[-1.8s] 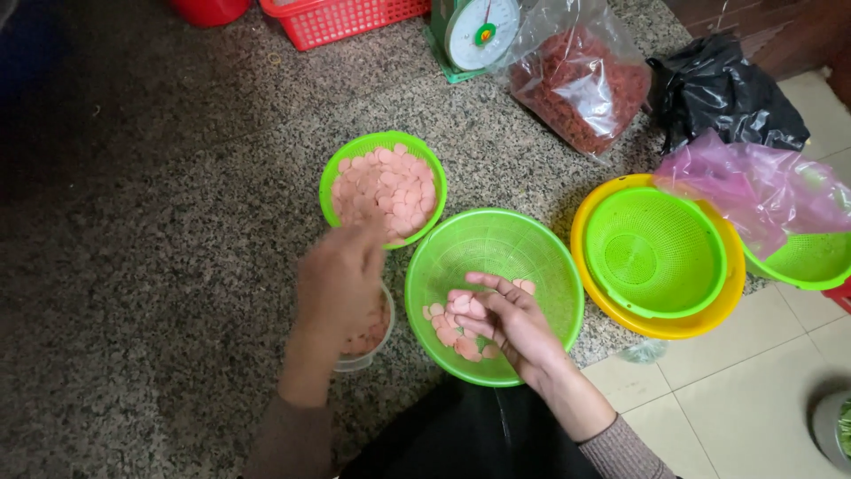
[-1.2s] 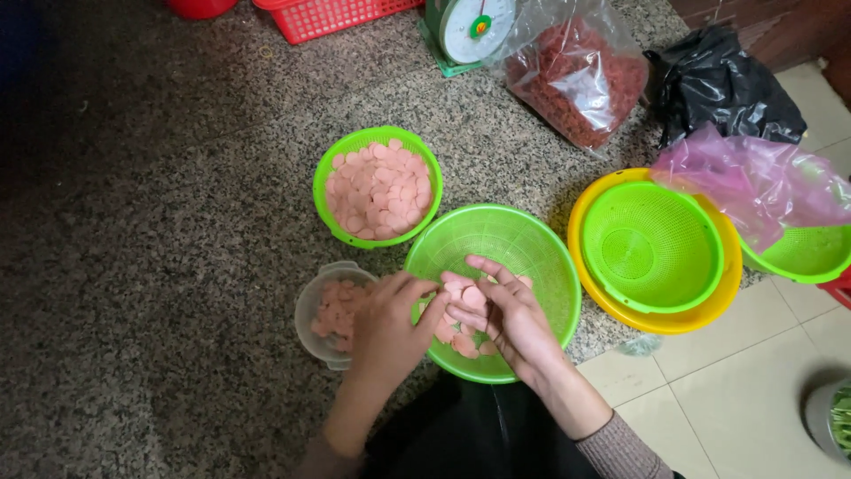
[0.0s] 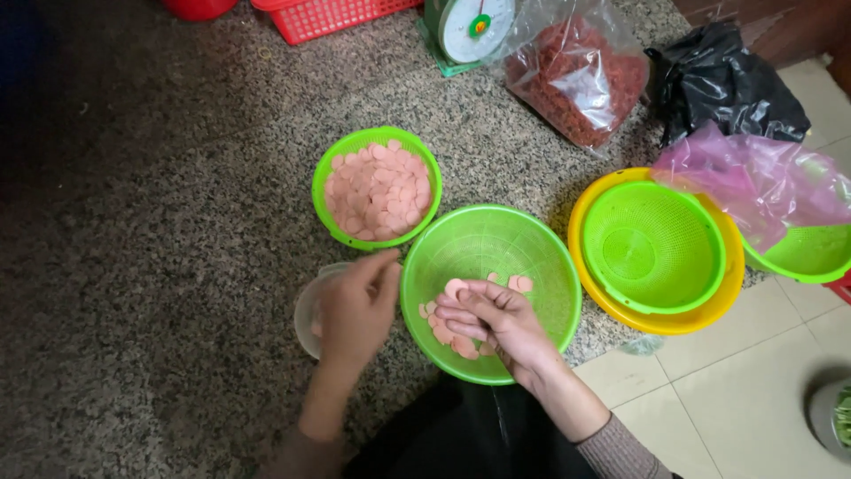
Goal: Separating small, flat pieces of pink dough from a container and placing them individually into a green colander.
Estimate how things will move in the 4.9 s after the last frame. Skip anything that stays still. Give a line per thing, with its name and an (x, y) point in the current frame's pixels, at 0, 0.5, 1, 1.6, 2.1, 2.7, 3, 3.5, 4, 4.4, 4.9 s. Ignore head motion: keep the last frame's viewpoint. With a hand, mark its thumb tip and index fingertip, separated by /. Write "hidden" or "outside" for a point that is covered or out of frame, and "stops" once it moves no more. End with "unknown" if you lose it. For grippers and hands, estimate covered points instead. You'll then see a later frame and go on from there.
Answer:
handful of pink dough pieces: (457, 290) (454, 300) (465, 290) (448, 302) (475, 296) (461, 290) (456, 293) hidden hidden hidden hidden
handful of pink dough pieces: (451, 334) (451, 334) (451, 334) (451, 334) (451, 334) (451, 334) (451, 334) (451, 334) (451, 334) (434, 326) (444, 322)
left hand: (394, 262)/(397, 250) (440, 302)/(440, 298) (357, 238)/(349, 217) (440, 304)/(438, 291) (420, 306)/(423, 308) (424, 293)/(424, 279) (444, 298)/(445, 286) (422, 287)/(422, 282) (384, 268)/(384, 257) (420, 305)/(399, 261) (416, 308)/(396, 264)
right hand: (460, 295)/(448, 290) (463, 294)/(450, 299) (473, 288)/(461, 293) (459, 295)/(441, 302) (476, 291)/(464, 269) (462, 286)/(457, 279) (461, 283)/(451, 282) (473, 283)/(456, 279) (494, 276)/(491, 258) (441, 331)/(441, 305) (416, 338)/(425, 329)

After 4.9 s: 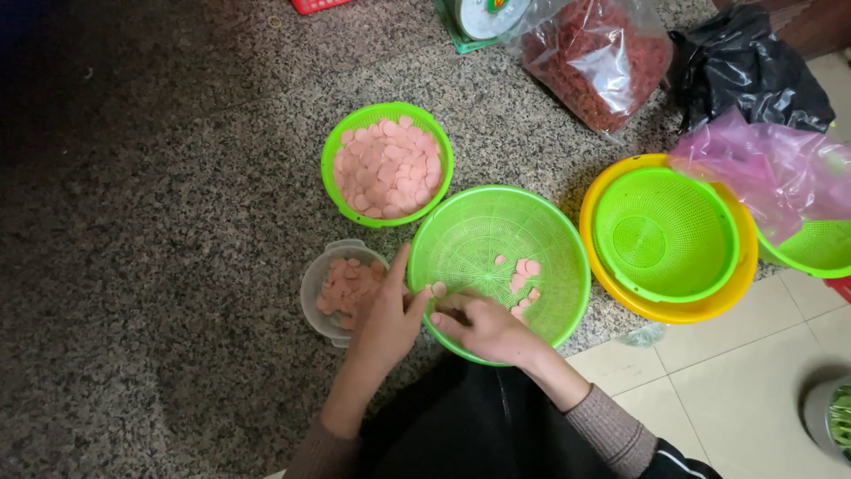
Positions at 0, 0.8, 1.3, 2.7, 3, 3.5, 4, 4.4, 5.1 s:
handful of pink dough pieces: (458, 300) (482, 291) (472, 310) (468, 308) (469, 308) (473, 291) (464, 301) (454, 305) (465, 310)
flat pink dough piece: hidden hidden hidden (454, 277) (433, 274) hidden hidden hidden hidden
left hand: (425, 288)/(405, 244) (438, 279)/(432, 249) (450, 279)/(448, 274) (448, 284)/(446, 278) (432, 278)/(428, 274) (442, 271)/(440, 252) (452, 294)/(448, 289) (356, 273)/(362, 270) (439, 289)/(439, 286)
right hand: (423, 318)/(432, 310) (488, 263)/(475, 275) (462, 296)/(452, 287) (464, 282)/(458, 282) (473, 280)/(462, 269) (479, 281)/(476, 259) (470, 283)/(468, 265) (461, 285)/(457, 271) (463, 288)/(456, 272)

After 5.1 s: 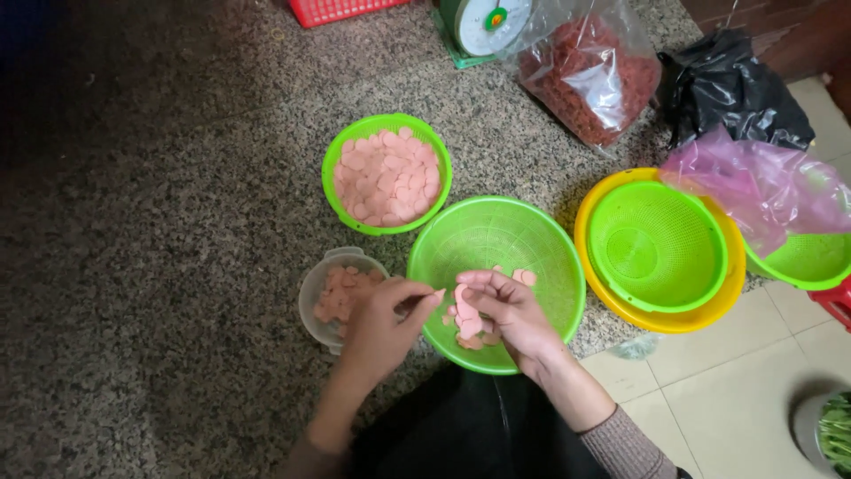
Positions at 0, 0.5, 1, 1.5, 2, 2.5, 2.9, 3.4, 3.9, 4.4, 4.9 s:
handful of pink dough pieces: (467, 313) (461, 305) (464, 308) (466, 303) (463, 311) (467, 308) (476, 296) (462, 295) (456, 299) (456, 299) (470, 293)
left hand: (438, 296)/(437, 293) (401, 223)/(398, 192) (448, 291)/(443, 283) (392, 226)/(386, 207) (450, 295)/(451, 290) (384, 229)/(391, 213) (473, 326)/(481, 298) (456, 292)/(453, 273) (444, 282)/(446, 277) (337, 286)/(341, 273) (383, 221)/(377, 199)
right hand: (460, 296)/(453, 280) (463, 297)/(457, 275) (466, 293)/(462, 277) (468, 290)/(464, 273) (463, 299)/(461, 278) (473, 290)/(462, 276) (484, 279)/(471, 266) (473, 284)/(453, 273) (458, 302)/(450, 294) (456, 293)/(448, 286) (469, 286)/(462, 282)

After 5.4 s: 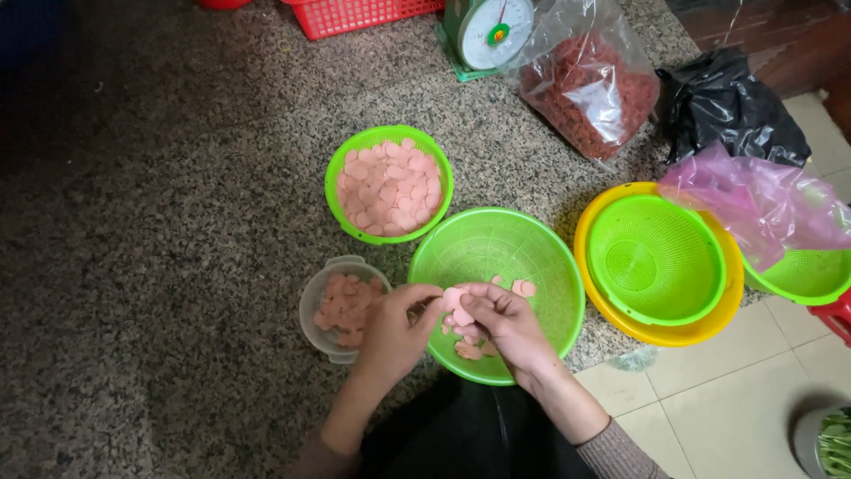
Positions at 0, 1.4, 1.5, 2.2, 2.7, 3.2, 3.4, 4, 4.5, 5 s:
handful of pink dough pieces: (459, 309) (465, 314) (466, 313) (473, 304) (462, 312) (476, 303) (472, 301) (455, 306) (468, 296) (458, 305)
left hand: (447, 300)/(444, 289) (452, 303)/(456, 296) (451, 303)/(453, 295) (394, 242)/(403, 244) (448, 305)/(448, 299) (399, 248)/(406, 254) (387, 249)/(388, 243) (442, 303)/(437, 297) (388, 249)/(379, 231) (446, 303)/(446, 301)
right hand: (461, 300)/(452, 291) (466, 300)/(460, 300) (466, 300)/(459, 301) (480, 290)/(470, 292) (467, 296)/(456, 295) (474, 304)/(466, 283) (469, 307)/(460, 288) (461, 303)/(448, 295) (470, 299)/(466, 293) (467, 298)/(454, 298)

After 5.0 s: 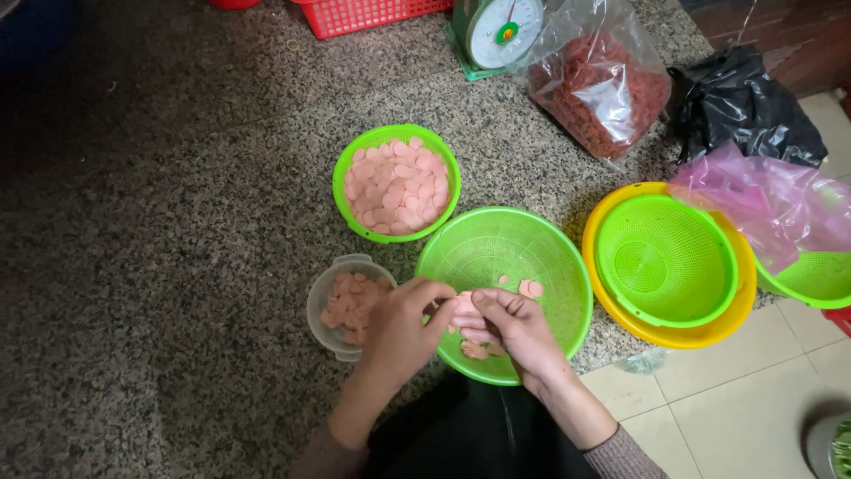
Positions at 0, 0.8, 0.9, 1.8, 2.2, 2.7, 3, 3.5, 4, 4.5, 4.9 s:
handful of pink dough pieces: hidden hidden hidden (477, 342) (477, 342) (477, 342) (477, 342) (477, 342) (469, 340) (484, 325) (487, 302)
left hand: (453, 302)/(453, 301) (446, 286)/(446, 268) (455, 294)/(457, 283) (429, 273)/(434, 255) (481, 318)/(485, 307) (370, 289)/(380, 287) (342, 290)/(343, 289) (468, 373)/(464, 319) (453, 365)/(438, 337) (458, 352)/(447, 300) (478, 311)/(481, 284)
right hand: (474, 298)/(460, 298) (499, 279)/(465, 292) (500, 277)/(460, 292) (519, 268)/(477, 266) (544, 260)/(477, 258) (524, 271)/(502, 266) (517, 271)/(503, 266) (486, 319)/(475, 303) (452, 339)/(456, 341) (483, 319)/(470, 311) (498, 284)/(476, 285)

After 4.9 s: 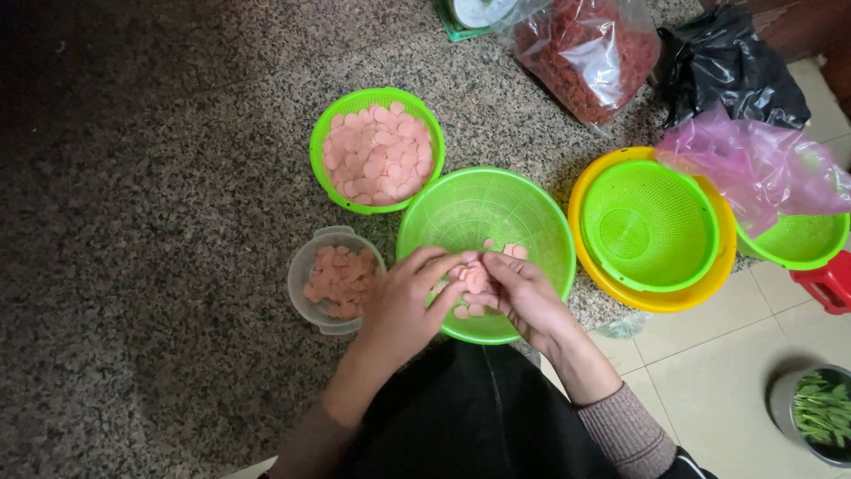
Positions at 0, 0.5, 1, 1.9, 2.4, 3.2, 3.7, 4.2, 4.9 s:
handful of pink dough pieces: (473, 277) (465, 274) (467, 278) (463, 274) (456, 281) (481, 270) (459, 281) stops
left hand: (465, 287)/(468, 259) (462, 279)/(465, 265) (463, 287)/(457, 280) (357, 273)/(360, 267) (404, 268)/(401, 259) (417, 251)/(420, 255) (448, 276)/(445, 261) (444, 271)/(436, 278) (451, 275)/(454, 254)
right hand: (485, 259)/(462, 260) (475, 276)/(453, 258) (473, 268)/(453, 260) (475, 266)/(465, 259) (463, 274)/(455, 267) (485, 262)/(477, 259) (465, 282)/(451, 266) (470, 277)/(460, 272) (473, 272)/(455, 266)

